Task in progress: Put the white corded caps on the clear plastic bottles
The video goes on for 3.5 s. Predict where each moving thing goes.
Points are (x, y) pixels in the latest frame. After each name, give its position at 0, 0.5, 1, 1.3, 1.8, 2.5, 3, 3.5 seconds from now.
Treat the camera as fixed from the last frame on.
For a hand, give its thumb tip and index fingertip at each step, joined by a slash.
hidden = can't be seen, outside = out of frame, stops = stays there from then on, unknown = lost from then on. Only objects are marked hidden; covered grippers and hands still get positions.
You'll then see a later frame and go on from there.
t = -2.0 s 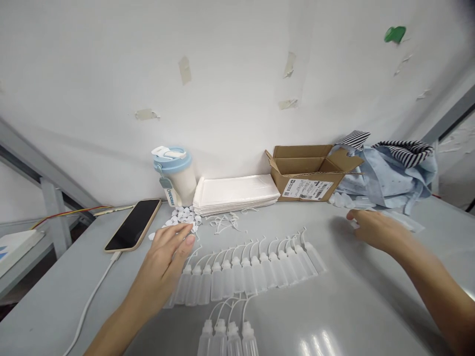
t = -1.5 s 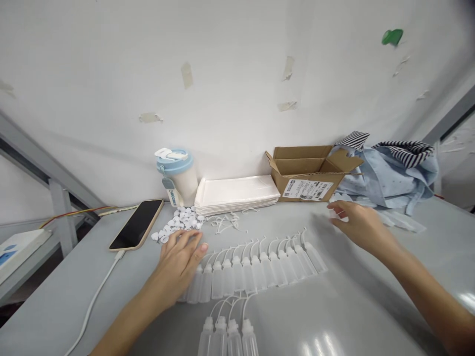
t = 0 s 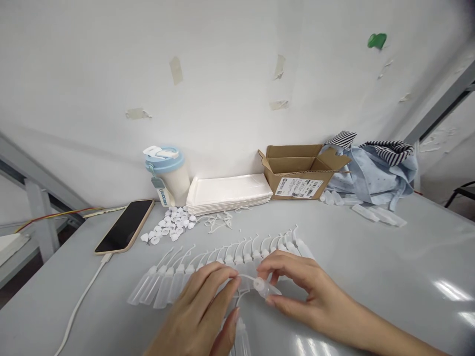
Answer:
clear plastic bottle: (269, 291) (269, 299) (270, 299) (267, 297) (267, 318) (255, 333) (254, 330) (256, 339)
white corded cap: (258, 284) (259, 292) (259, 288) (258, 286) (255, 291) (249, 306) (254, 308) (254, 302)
left hand: (227, 305)/(241, 282) (227, 309)/(250, 291) (229, 307)/(251, 294) (231, 311)/(251, 296) (251, 327)/(245, 287) (242, 336)/(246, 300) (243, 322)/(249, 297) (259, 340)/(258, 304)
right hand: (268, 299)/(255, 278) (265, 306)/(256, 294) (264, 303)/(259, 290) (266, 305)/(269, 289) (267, 308)/(269, 283) (259, 318)/(260, 294) (258, 333)/(246, 299) (254, 333)/(245, 304)

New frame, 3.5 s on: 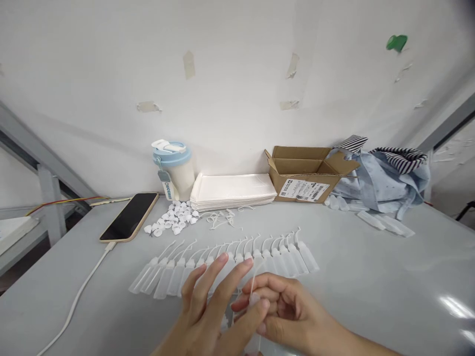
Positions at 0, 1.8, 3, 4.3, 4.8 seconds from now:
clear plastic bottle: (254, 336) hidden (258, 353) (253, 340) (253, 340)
white corded cap: (254, 300) hidden hidden (249, 317) (249, 317)
right hand: (253, 330)/(245, 301) (301, 229)/(293, 252) (295, 231)/(290, 254) (328, 207)/(326, 207) (344, 203)/(343, 204)

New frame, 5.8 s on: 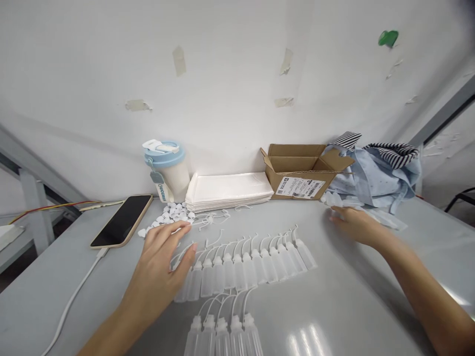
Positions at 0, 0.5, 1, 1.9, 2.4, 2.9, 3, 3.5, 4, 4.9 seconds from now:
clear plastic bottle: hidden hidden hidden (330, 204) (329, 200) (273, 262) (272, 263) (269, 265) (268, 275) (271, 273)
white corded cap: (207, 221) (216, 227) (220, 233) (222, 235) (225, 238) (246, 260) (248, 262) (255, 267) (250, 276) (255, 270)
left hand: (195, 244)/(194, 228) (201, 250)/(201, 237) (203, 255)/(204, 242) (204, 257)/(207, 246) (205, 260)/(208, 249) (215, 287)/(224, 270) (215, 288)/(225, 270) (220, 306)/(237, 285) (214, 299)/(227, 273) (211, 295)/(223, 275)
right hand: (330, 215)/(331, 211) (330, 206)/(326, 195) (333, 206)/(330, 203) (326, 207)/(326, 204) (324, 205)/(329, 209) (277, 265)/(269, 256) (276, 267)/(268, 258) (275, 272)/(262, 258) (275, 284)/(258, 267) (278, 282)/(262, 266)

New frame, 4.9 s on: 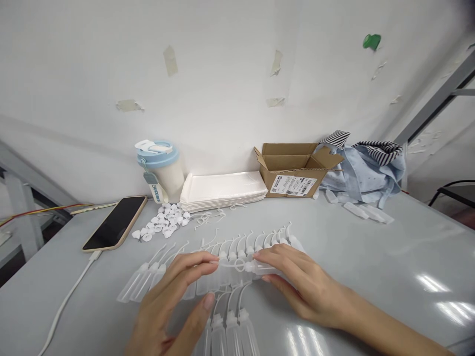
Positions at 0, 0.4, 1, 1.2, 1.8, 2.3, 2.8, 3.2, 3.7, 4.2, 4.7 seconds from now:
clear plastic bottle: (263, 268) (264, 270) (263, 268) (264, 271) (262, 275) (260, 284) (260, 284) (260, 288) (260, 295) (267, 285) (273, 276)
white corded cap: (248, 266) (249, 267) (247, 266) (249, 269) (249, 272) (247, 281) (247, 282) (248, 286) (245, 289) (251, 280) (257, 264)
left hand: (205, 292)/(217, 271) (201, 287)/(212, 265) (202, 291)/(216, 272) (204, 294)/(219, 276) (207, 305)/(226, 281) (224, 320)/(243, 285) (227, 326)/(245, 288) (229, 325)/(246, 288) (229, 329)/(251, 299) (222, 314)/(248, 294) (222, 314)/(247, 294)
right hand: (271, 276)/(255, 261) (271, 278)/(256, 262) (270, 277)/(256, 261) (270, 280)/(255, 264) (270, 281)/(251, 267) (269, 288)/(250, 278) (270, 291)/(250, 279) (268, 294)/(248, 281) (278, 291)/(243, 281) (269, 294)/(253, 277) (266, 278)/(259, 266)

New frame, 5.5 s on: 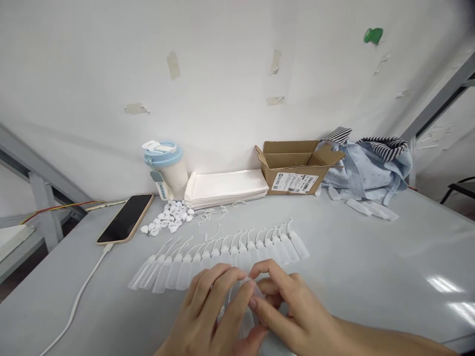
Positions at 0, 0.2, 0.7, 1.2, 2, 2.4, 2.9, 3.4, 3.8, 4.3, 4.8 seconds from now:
clear plastic bottle: (257, 296) (257, 294) (257, 294) (258, 317) (263, 325) (264, 325) (263, 324) (262, 333) stops
white corded cap: (248, 282) (249, 282) (247, 284) (250, 285) hidden hidden (261, 307) (257, 305) (255, 304) stops
left hand: (262, 315)/(250, 286) (261, 309)/(251, 285) (263, 323)/(250, 289) (254, 316)/(251, 293) (253, 322)/(269, 326) (259, 324)/(272, 324) (255, 320)/(266, 316) (273, 353)/(262, 309) outside/(262, 308) (271, 348)/(259, 307) (274, 350)/(260, 304)
right hand: (248, 298)/(245, 288) (249, 296)/(246, 288) (253, 295)/(249, 281) (254, 294)/(250, 286) (288, 247)/(281, 258) stops

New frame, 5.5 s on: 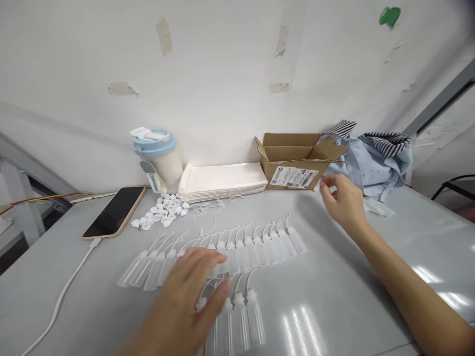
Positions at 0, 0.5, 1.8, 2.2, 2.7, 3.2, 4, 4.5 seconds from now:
clear plastic bottle: (329, 190) (328, 190) (309, 190) (256, 292) (254, 301) (254, 303) (256, 318) (259, 311)
white corded cap: hidden hidden (203, 247) (237, 293) (242, 299) (244, 304) (249, 320) (253, 312)
left hand: (224, 281)/(226, 262) (189, 237)/(190, 235) (201, 247)/(196, 271) (238, 290)/(231, 308) (244, 294)/(237, 311) (247, 303)/(237, 313) (256, 332)/(255, 330) (249, 315)/(254, 319)
right hand: (322, 185)/(318, 183) (317, 190)/(317, 185) (311, 192)/(308, 185) (273, 298)/(260, 286) (262, 317)/(248, 287) (263, 326)/(249, 292) (265, 352)/(235, 320) (262, 338)/(236, 305)

